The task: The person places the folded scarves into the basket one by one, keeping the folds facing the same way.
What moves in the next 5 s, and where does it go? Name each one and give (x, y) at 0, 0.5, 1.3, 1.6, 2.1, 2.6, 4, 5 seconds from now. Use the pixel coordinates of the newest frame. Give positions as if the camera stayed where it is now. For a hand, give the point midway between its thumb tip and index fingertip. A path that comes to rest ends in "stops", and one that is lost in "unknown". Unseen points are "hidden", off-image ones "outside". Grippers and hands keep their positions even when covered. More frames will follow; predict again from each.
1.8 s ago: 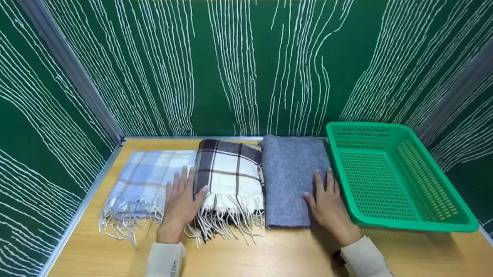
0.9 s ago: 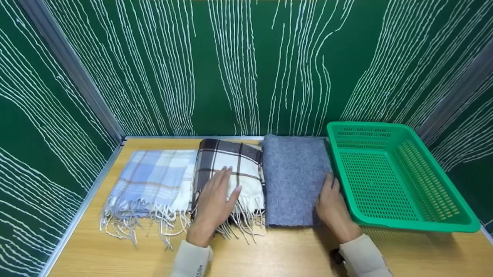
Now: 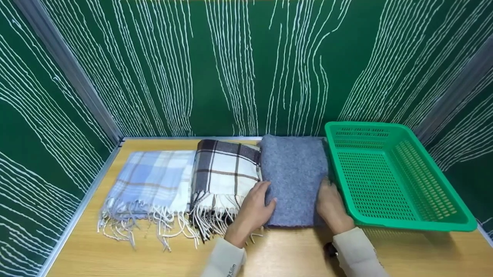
gray folded scarf: (293, 179) (293, 179) (294, 181) (294, 182) (293, 186) (292, 191) (294, 199) (295, 197)

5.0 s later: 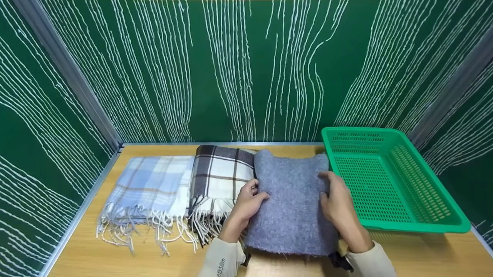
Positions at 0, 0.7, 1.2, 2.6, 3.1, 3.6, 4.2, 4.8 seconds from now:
gray folded scarf: (292, 201) (297, 198) (303, 191) (325, 175) (341, 172) (356, 172) (371, 173) (385, 170)
left hand: (276, 191) (278, 184) (283, 177) (303, 158) (318, 157) (334, 159) (350, 163) (364, 166)
right hand: (332, 181) (338, 172) (346, 164) (375, 146) (392, 142) (408, 143) (426, 143) (443, 143)

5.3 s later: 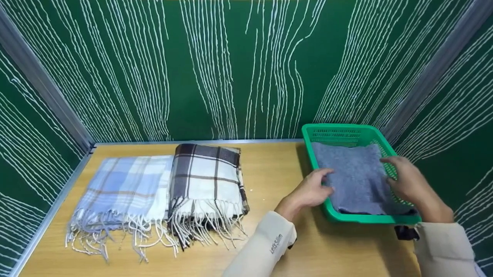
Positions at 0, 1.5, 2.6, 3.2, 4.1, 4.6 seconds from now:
left hand: (345, 178) (284, 177) (233, 171) (209, 173) (194, 180) (192, 181)
right hand: (392, 165) (346, 165) (302, 176) (287, 182) (272, 186) (265, 183)

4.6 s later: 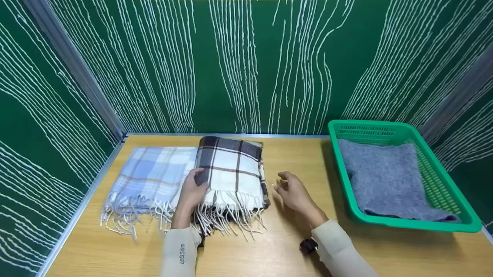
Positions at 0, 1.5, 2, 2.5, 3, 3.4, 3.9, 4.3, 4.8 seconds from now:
brown and white plaid scarf: (230, 178) (235, 183) (237, 185) (240, 187) (242, 190) (245, 191) (247, 192) stops
left hand: (214, 173) (217, 179) (223, 184) (225, 183) (226, 182) (228, 182) (230, 183) stops
right hand: (287, 179) (273, 175) (273, 179) (274, 182) (277, 183) (280, 185) (283, 185) stops

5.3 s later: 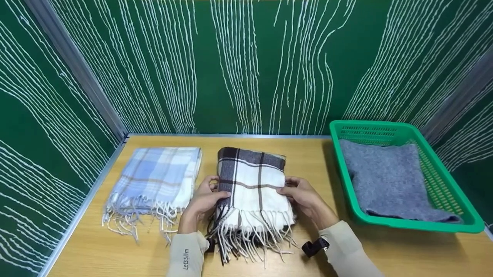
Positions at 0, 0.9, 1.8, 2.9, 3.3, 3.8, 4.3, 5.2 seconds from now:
brown and white plaid scarf: (253, 194) (255, 194) (265, 186) (284, 179) (292, 177) (306, 173) (321, 167) (355, 164)
left hand: (236, 185) (239, 184) (247, 176) (264, 168) (271, 166) (283, 162) (297, 156) (328, 153)
right hand: (287, 186) (288, 188) (299, 179) (319, 171) (326, 168) (340, 163) (358, 158) (396, 152)

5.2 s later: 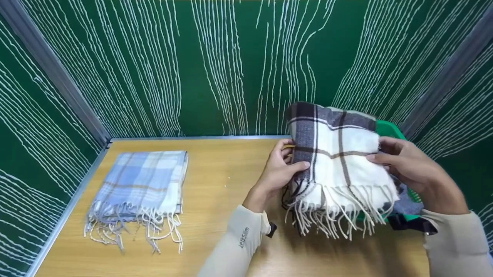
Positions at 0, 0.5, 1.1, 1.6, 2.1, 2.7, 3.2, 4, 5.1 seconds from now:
brown and white plaid scarf: (337, 162) (350, 161) (378, 155) (410, 156) (403, 154) (367, 168) stops
left hand: (312, 152) (323, 150) (345, 143) (366, 144) (364, 150) (344, 164) (315, 161) (274, 160) (226, 166)
right hand: (376, 149) (389, 148) (424, 142) (463, 140) (451, 138) (390, 166) (359, 160) (326, 166) (291, 181)

